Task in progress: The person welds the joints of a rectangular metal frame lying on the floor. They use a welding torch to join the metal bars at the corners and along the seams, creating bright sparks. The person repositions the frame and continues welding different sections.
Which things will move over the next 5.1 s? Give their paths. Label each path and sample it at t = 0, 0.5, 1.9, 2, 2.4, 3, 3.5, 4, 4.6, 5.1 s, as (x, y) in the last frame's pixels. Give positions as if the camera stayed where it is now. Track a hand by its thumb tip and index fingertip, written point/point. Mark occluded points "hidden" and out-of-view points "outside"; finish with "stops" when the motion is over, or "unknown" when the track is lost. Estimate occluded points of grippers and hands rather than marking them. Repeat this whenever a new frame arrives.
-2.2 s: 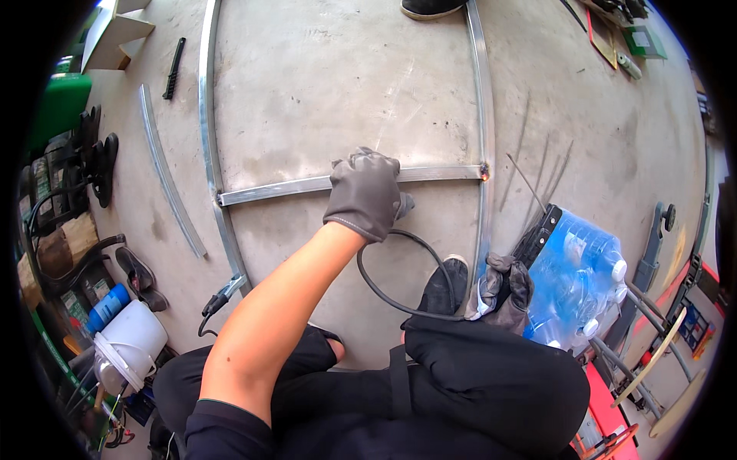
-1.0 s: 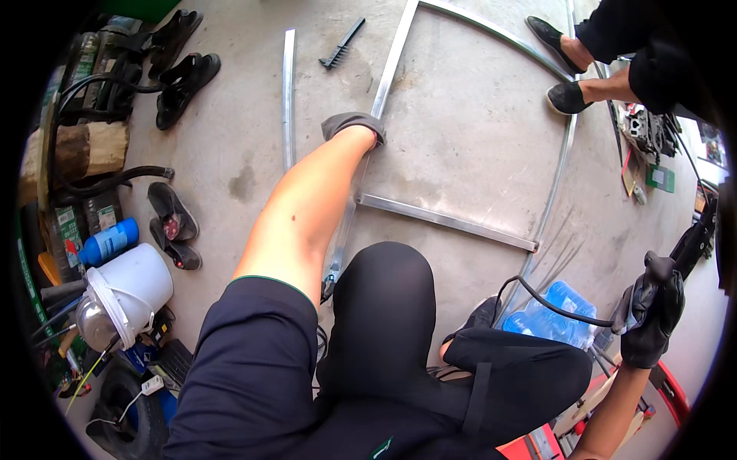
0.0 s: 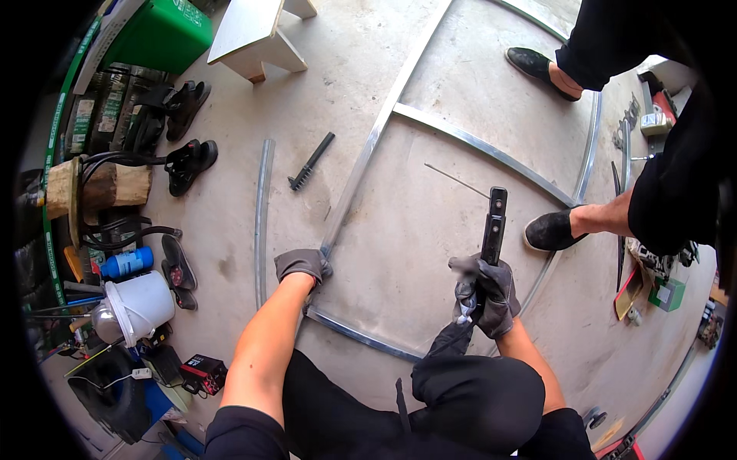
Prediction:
black welding electrode holder with rod: (492, 239) (495, 191) (441, 160) stops
left hand: (322, 271)/(314, 269) (352, 233)/(341, 223) (397, 155)/(378, 154) (397, 154)/(378, 153) (395, 150)/(379, 156) (396, 150)/(378, 153) stops
right hand: (477, 264)/(455, 268) (485, 220)/(475, 227) (413, 170)/(417, 186) (413, 170)/(417, 186) (411, 173)/(417, 185) (409, 174)/(415, 183) (414, 170)/(415, 181) stops

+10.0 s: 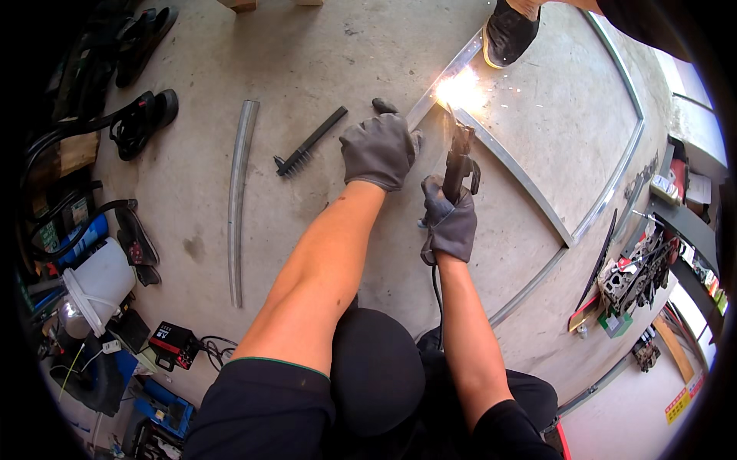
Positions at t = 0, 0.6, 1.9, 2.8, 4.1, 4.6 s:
black welding electrode holder with rod: (456, 170) (474, 172) (469, 174) (478, 176) (469, 176) (470, 176)
right hand: (427, 179)/(428, 187) (450, 177)/(429, 183) (454, 181)/(424, 182) stops

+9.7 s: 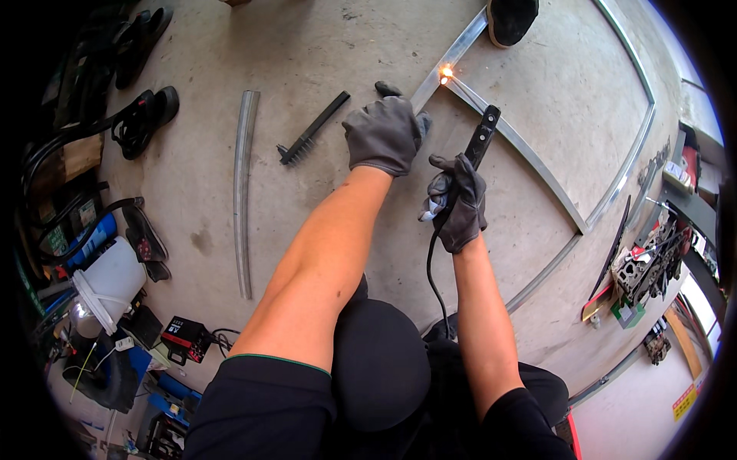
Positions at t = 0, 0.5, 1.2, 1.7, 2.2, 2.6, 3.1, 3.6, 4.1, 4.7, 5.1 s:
black welding electrode holder with rod: (476, 149) (474, 152) (532, 178) (610, 246) (570, 302) (567, 280) (560, 274) stops
left hand: (420, 117)/(391, 113) (417, 116)/(390, 111) (412, 118)/(373, 97) (403, 111)/(370, 104) (472, 148)/(470, 106) (566, 179)/(567, 153) (561, 187)/(555, 181) stops
right hand: (460, 155)/(431, 159) (458, 159)/(429, 163) (518, 185)/(483, 174) (599, 259)/(574, 251) (564, 303)/(548, 288) (561, 279)/(545, 269) (554, 272)/(536, 265) (544, 270)/(531, 266) stops

